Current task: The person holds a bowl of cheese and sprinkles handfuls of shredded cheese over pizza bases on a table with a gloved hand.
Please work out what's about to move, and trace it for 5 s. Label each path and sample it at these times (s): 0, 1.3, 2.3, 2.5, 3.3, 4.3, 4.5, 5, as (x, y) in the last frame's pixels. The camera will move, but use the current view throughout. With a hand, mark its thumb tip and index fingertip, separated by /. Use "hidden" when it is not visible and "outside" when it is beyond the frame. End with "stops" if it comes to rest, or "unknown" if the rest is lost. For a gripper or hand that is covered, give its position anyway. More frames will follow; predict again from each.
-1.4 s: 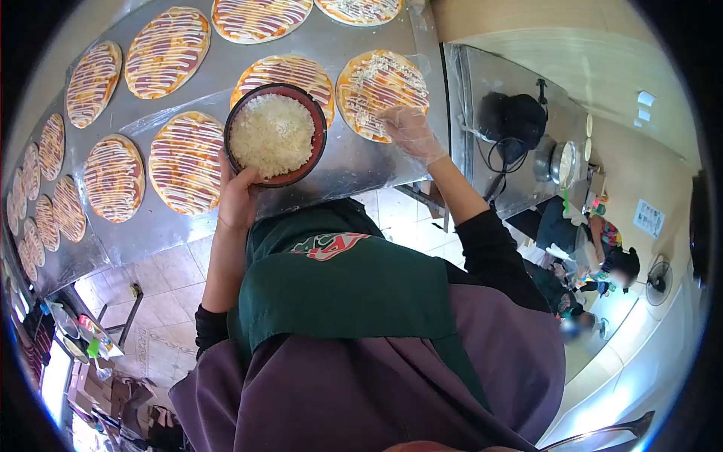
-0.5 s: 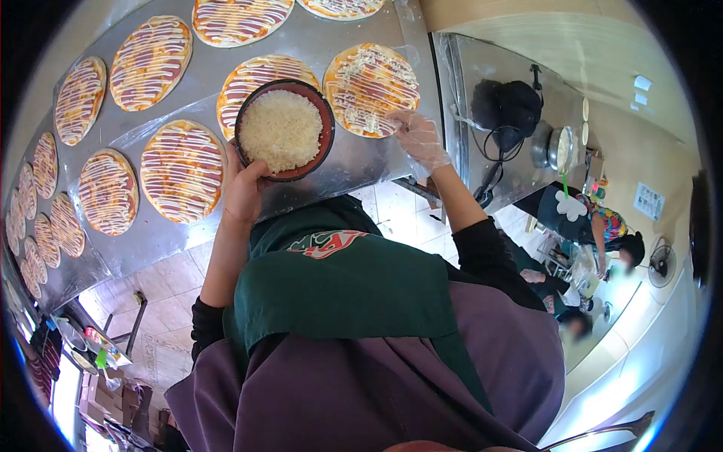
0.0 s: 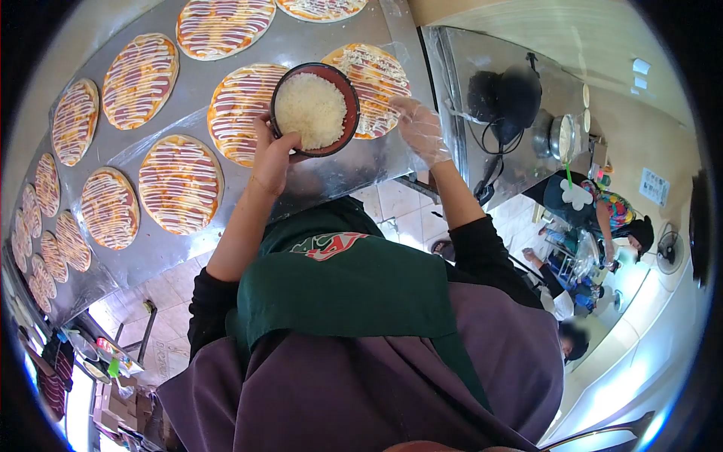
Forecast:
red and black bowl of shredded cheese: (315, 110) (305, 78) (245, 115) (243, 119) (251, 118) (331, 95) (316, 92) (282, 84)
left hand: (299, 138)/(279, 111) (294, 109)/(270, 88) (232, 159)/(216, 129) (232, 163)/(214, 133) (238, 162)/(213, 132) (325, 121)/(299, 97) (308, 119)/(284, 96) (271, 117)/(246, 96)
right hand: (403, 117)/(394, 106) (397, 114)/(398, 109) (388, 49)/(383, 44) (382, 46)/(378, 40) (374, 65)/(372, 59) (340, 111)/(341, 96) (365, 103)/(362, 90) (388, 74)/(388, 68)

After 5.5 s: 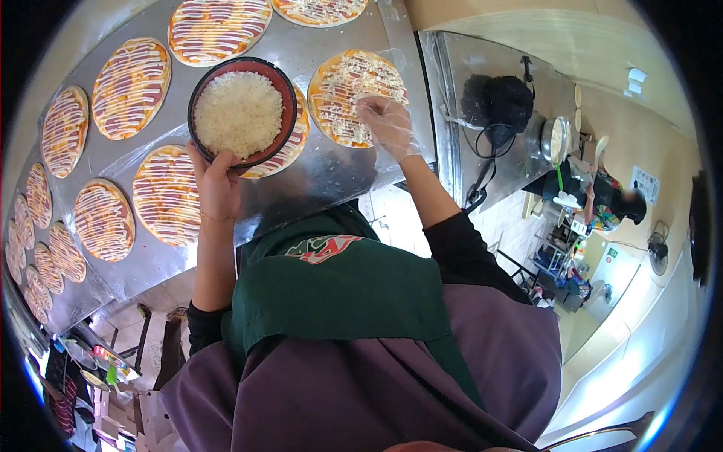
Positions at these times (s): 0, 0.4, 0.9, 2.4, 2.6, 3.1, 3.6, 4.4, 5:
red and black bowl of shredded cheese: (242, 113) (239, 117) (261, 122) (175, 170) (165, 183) (152, 209) (151, 229) (157, 237) (158, 235)
left hand: (231, 155)/(210, 128) (229, 160)/(207, 133) (246, 155)/(226, 127) (175, 209)/(156, 187) (166, 223)/(144, 201) (159, 249)/(137, 226) (160, 267)/(139, 247) (167, 271)/(147, 253) (168, 269)/(148, 253)
right hand: (362, 110)/(362, 102) (361, 93)/(359, 87) (316, 114)/(310, 102) (283, 119)/(287, 103) (279, 103)/(282, 89) (247, 88)/(241, 80) (215, 120)/(203, 126) (253, 170)/(243, 170) (241, 174)/(232, 169)

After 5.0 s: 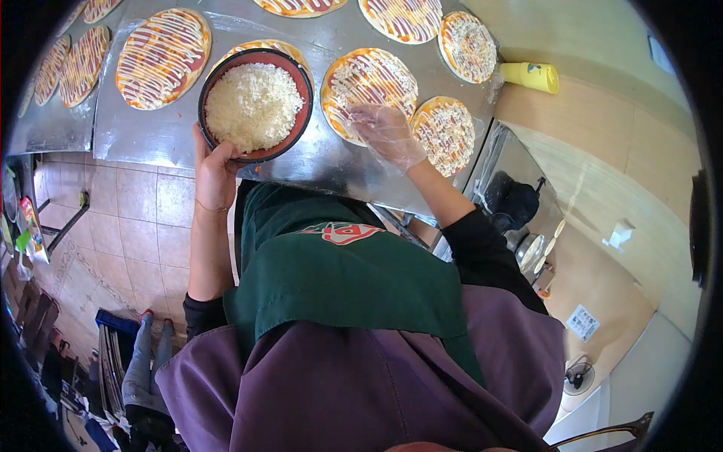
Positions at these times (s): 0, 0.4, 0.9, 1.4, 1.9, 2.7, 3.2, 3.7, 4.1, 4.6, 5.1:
red and black bowl of shredded cheese: (255, 105) (254, 101) (238, 99) (237, 87) (284, 79) (360, 97) (338, 89) (290, 84) (270, 88) (273, 88) (279, 91)
left hand: (233, 145)/(219, 113) (231, 141)/(218, 110) (216, 141)/(199, 107) (211, 129)/(207, 96) (252, 111)/(242, 69) (337, 112)/(328, 82) (316, 106)/(304, 79) (261, 115)/(251, 77) (242, 122)/(235, 84) (243, 123)/(238, 84) (248, 122)/(240, 82)
right hand: (359, 123)/(353, 113) (357, 103)/(350, 95) (328, 58)/(334, 51) (339, 45)/(336, 41) (385, 96)/(384, 88) (352, 126)/(354, 103) (378, 111)/(380, 98) (404, 89)/(403, 84) (370, 86)/(372, 79) (397, 97)/(395, 90) (377, 127)/(372, 121)

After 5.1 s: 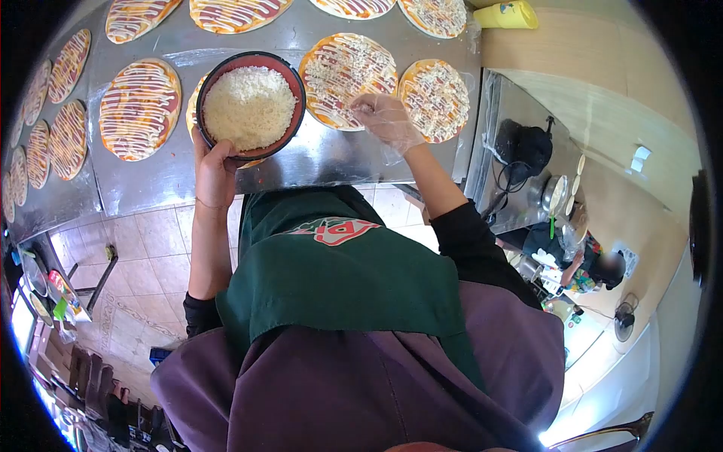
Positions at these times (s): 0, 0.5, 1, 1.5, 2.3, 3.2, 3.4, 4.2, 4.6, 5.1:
red and black bowl of shredded cheese: (251, 106) (260, 106) (260, 105) (298, 90) (335, 83) (267, 78) (257, 82) (241, 84) (227, 95) (212, 105)
left hand: (231, 145)/(213, 110) (239, 143)/(218, 107) (239, 141)/(215, 107) (277, 120)/(263, 94) (325, 106)/(301, 81) (250, 114)/(230, 88) (242, 120)/(221, 93) (225, 127)/(210, 95) (215, 136)/(193, 111) (203, 149)/(184, 120)
right hand: (360, 110)/(354, 105) (374, 118)/(368, 110) (388, 107)/(385, 103) (394, 92)/(391, 83) (349, 97)/(349, 86) (395, 78)/(396, 73) (383, 91)/(382, 86) (402, 73)/(400, 68) (389, 46)/(381, 41) (352, 56)/(349, 48)

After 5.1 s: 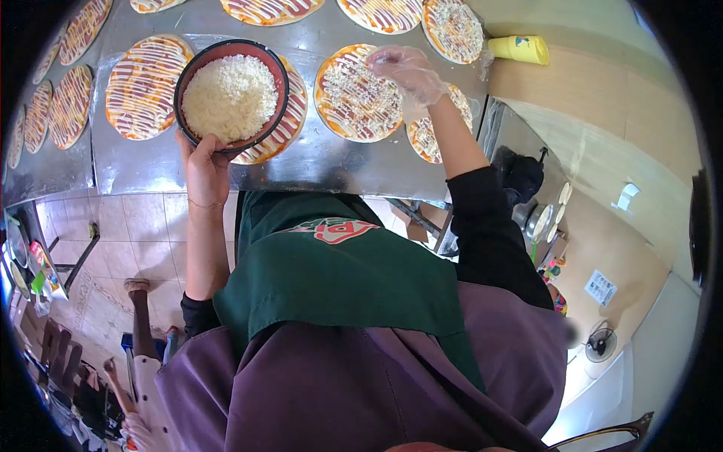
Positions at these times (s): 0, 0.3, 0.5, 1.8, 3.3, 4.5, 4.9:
red and black bowl of shredded cheese: (232, 96) (230, 101) (234, 101) (295, 73) outside (274, 53) (275, 58)
left hand: (217, 140)/(199, 106) (215, 141)/(197, 113) (220, 144)/(202, 113) (272, 97)/(260, 74) (331, 3)/outside (257, 86)/(236, 58) (256, 93)/(233, 65)
right hand: (374, 70)/(371, 61) (353, 105)/(347, 95) (351, 116)/(345, 105) (388, 54)/(381, 45) (422, 1)/outside outside (372, 2)/(363, 0)

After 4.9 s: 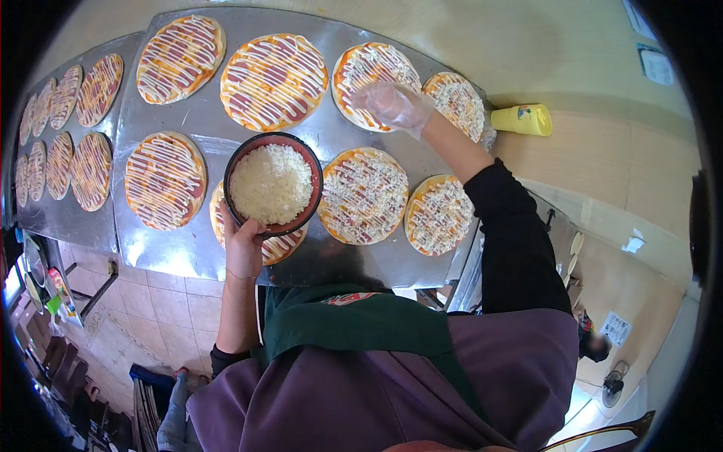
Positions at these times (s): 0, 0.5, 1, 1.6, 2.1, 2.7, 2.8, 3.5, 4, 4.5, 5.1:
red and black bowl of shredded cheese: (273, 184) (278, 184) (280, 187) (301, 162) (339, 116) (369, 113) (369, 113) (312, 105) (289, 138) (280, 148) (290, 150)
left hand: (258, 224)/(237, 187) (263, 223)/(243, 188) (264, 225)/(243, 189) (284, 199)/(268, 167) (327, 140)/(306, 119) (357, 137)/(336, 112) (357, 135)/(336, 110) (301, 136)/(279, 115) (276, 177)/(257, 148) (266, 190)/(248, 155) (274, 190)/(259, 158)
right hand: (366, 106)/(358, 103) (374, 113)/(365, 108) (363, 93)/(358, 90) (399, 117)/(382, 112) (386, 114)/(383, 97) (356, 131)/(351, 106) (359, 129)/(355, 109) (381, 104)/(381, 95) (401, 61)/(396, 57) (394, 82)/(388, 77) (401, 96)/(402, 91)

